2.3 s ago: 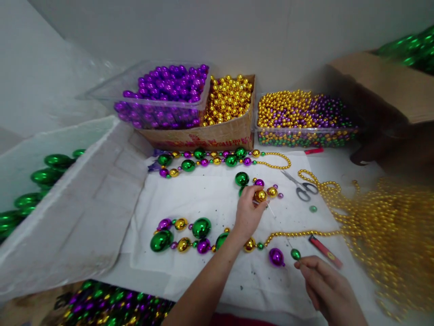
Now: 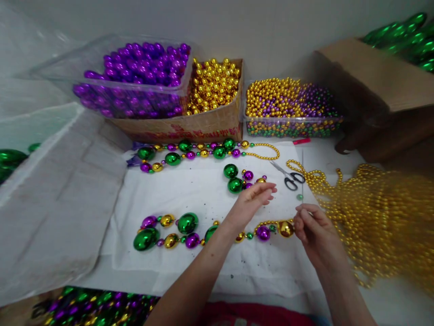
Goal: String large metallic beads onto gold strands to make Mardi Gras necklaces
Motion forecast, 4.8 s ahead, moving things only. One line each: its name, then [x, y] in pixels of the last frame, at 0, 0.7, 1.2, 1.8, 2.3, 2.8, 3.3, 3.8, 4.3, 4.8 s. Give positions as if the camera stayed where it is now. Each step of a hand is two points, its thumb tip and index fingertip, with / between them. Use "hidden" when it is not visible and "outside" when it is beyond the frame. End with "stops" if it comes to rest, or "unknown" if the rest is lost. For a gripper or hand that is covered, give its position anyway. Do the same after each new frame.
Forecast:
long beading needle: [302, 192] [334, 163] hidden hidden [309, 203] [296, 202] [284, 201] [275, 217] [271, 215] [269, 214]
large gold bead: [285, 229] [255, 222] stops
small green bead: [273, 228] [255, 225] [244, 223] stops
large purple bead: [263, 233] [244, 226] [232, 223] stops
small purple bead: [269, 186] [269, 186] [269, 186] [269, 186] [262, 176] [254, 164] [246, 187] stops
left hand: [274, 193]/[278, 186] [265, 214]/[267, 201] [299, 249]/[311, 243] [261, 212]/[262, 223] [269, 185]/[276, 186] [258, 167]/[259, 161] [243, 187]/[246, 182] [246, 191]/[248, 188] stops
right hand: [302, 211]/[298, 210] [327, 208]/[325, 207] [316, 209]/[316, 207] [317, 217]/[315, 213] [308, 221]/[306, 214] [317, 222]/[315, 214] [299, 231]/[296, 225] [294, 239]/[291, 238] stops

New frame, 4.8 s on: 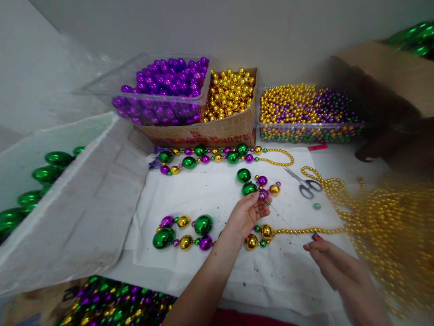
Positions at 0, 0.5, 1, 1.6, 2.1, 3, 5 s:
long beading needle: [285, 221] [288, 214] [275, 217] [274, 219] [279, 219] [283, 205] hidden
small purple bead: [262, 195] [299, 231] [289, 239] [288, 239] [287, 232] [292, 220] [254, 217]
large green bead: [249, 189] [250, 191] [250, 187] [253, 189] [265, 197] [284, 208] hidden
left hand: [261, 194]/[262, 197] [252, 188]/[244, 185] [244, 183]/[250, 186] [245, 184]/[253, 189] [259, 196]/[264, 190] [274, 182]/[282, 187] [259, 224]/[259, 212]
right hand: [312, 249]/[307, 249] [301, 236]/[299, 242] [296, 248]/[291, 251] [294, 248]/[289, 250] [292, 242]/[289, 242] [292, 222]/[291, 210] unknown

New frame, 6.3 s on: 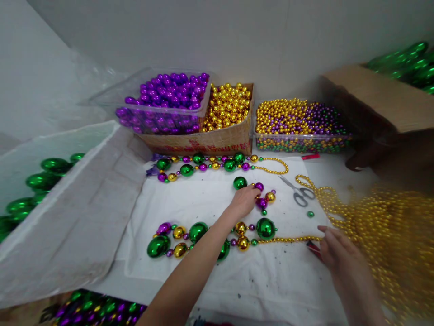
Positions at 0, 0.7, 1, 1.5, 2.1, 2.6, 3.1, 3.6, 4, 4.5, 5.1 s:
long beading needle: hidden [270, 224] [269, 224] [270, 223] [289, 224] [267, 225] [266, 225] [275, 218] [278, 193] hidden hidden
small gold bead: hidden [248, 196] [247, 196] [248, 196] [243, 194] [243, 195] [244, 198] [267, 213] [277, 224] [278, 238] [278, 238]
left hand: [256, 197]/[261, 198] [248, 195]/[252, 193] [246, 195]/[251, 192] [247, 196]/[248, 196] [242, 193]/[247, 193] [242, 195]/[246, 195] [245, 197]/[249, 198] [267, 201]/[271, 204] [280, 188]/[286, 190] [262, 193]/[266, 189] [256, 203]/[260, 202]
right hand: [325, 232]/[320, 228] [288, 253]/[284, 249] [289, 254]/[284, 249] [290, 251]/[285, 246] [300, 246]/[295, 240] [286, 255]/[281, 251] [285, 254]/[281, 249] [283, 225]/[282, 221] [302, 217]/[295, 207] [311, 216]/[302, 214] [327, 232]/[317, 226]

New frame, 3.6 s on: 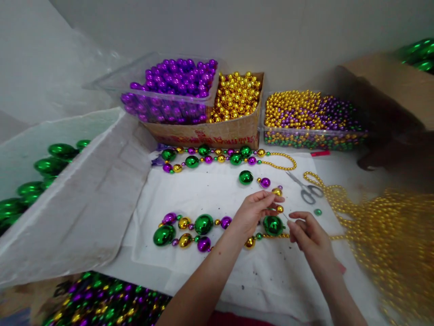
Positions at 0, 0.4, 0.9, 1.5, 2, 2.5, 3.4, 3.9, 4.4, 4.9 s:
long beading needle: [283, 215] [288, 189] hidden hidden [337, 217] [359, 161] hidden hidden [285, 224] [284, 225]
small gold bead: [279, 209] [294, 222] [296, 237] stops
large purple bead: [268, 199] [268, 199] [268, 199] [268, 199] [268, 199] [268, 199] [268, 199] [268, 194] [260, 186] [260, 186]
left hand: [277, 197]/[280, 200] [292, 184]/[298, 187] [271, 188]/[274, 185] [263, 198]/[266, 197] [259, 201]/[262, 200] [284, 242]/[281, 215] [262, 188]/[268, 188] [271, 190]/[269, 191] [256, 184]/[259, 183] [257, 186]/[260, 184]
right hand: [292, 222]/[290, 218] [312, 214]/[305, 204] [322, 215]/[311, 211] [338, 232]/[327, 225] [336, 231]/[327, 219] [347, 220]/[337, 208] [343, 228]/[334, 218] [321, 235]/[310, 223] [305, 252]/[294, 238] [304, 253]/[293, 238]

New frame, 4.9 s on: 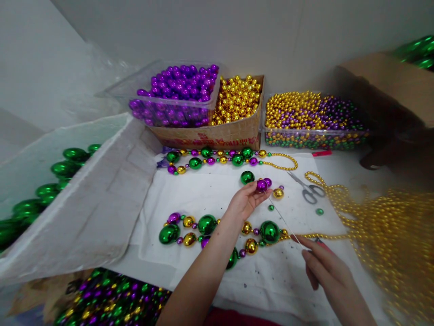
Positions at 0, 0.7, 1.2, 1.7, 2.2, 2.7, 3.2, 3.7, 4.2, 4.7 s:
long beading needle: [285, 223] [284, 217] [288, 209] [285, 175] [290, 185] [335, 169] [393, 148] [351, 163] hidden hidden
large purple bead: [261, 186] [268, 188] [282, 198] [298, 197] [302, 216] [308, 225] [312, 224] [293, 227] stops
left hand: [258, 185]/[260, 183] [266, 189]/[265, 182] [278, 191]/[280, 191] [297, 185]/[304, 190] [297, 187]/[305, 192] [277, 200]/[279, 194] [290, 245]/[284, 205] [266, 198]/[264, 189] [267, 188]/[271, 188] [283, 196]/[283, 191]
right hand: [303, 250]/[294, 236] [298, 243]/[290, 231] [292, 219]/[290, 217] [308, 207]/[303, 194] [299, 209]/[296, 198] [331, 205]/[329, 205] [369, 203]/[364, 202] [352, 212]/[354, 214] [343, 221]/[341, 212] [341, 223]/[335, 215]

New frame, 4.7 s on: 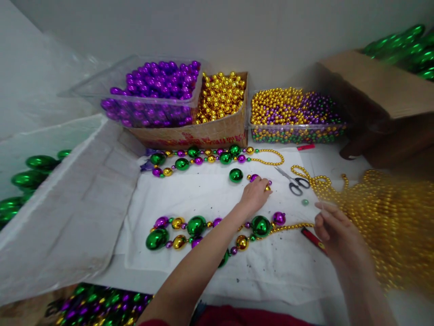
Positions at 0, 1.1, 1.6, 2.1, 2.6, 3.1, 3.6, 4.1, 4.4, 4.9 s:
long beading needle: hidden hidden [280, 211] [279, 211] [279, 212] [275, 213] [275, 213] [278, 202] [273, 183] [321, 164]
small green bead: hidden [262, 197] [255, 187] [254, 187] [254, 188] [255, 192] [256, 192] [271, 192] [305, 203] [295, 221]
left hand: [271, 191]/[271, 187] [263, 200]/[265, 197] [253, 187]/[256, 186] [252, 187]/[256, 185] [253, 189]/[256, 185] [254, 191]/[257, 190] [255, 191]/[257, 191] [269, 192]/[267, 190] [279, 181]/[284, 183] [255, 174]/[258, 170]
right hand: [323, 213]/[318, 206] [321, 219]/[315, 212] [299, 231]/[293, 229] [300, 231]/[294, 229] [299, 231]/[293, 229] [297, 232]/[291, 230] [297, 231]/[291, 230] [286, 213]/[284, 216] [296, 202]/[293, 190] [317, 200]/[315, 198]

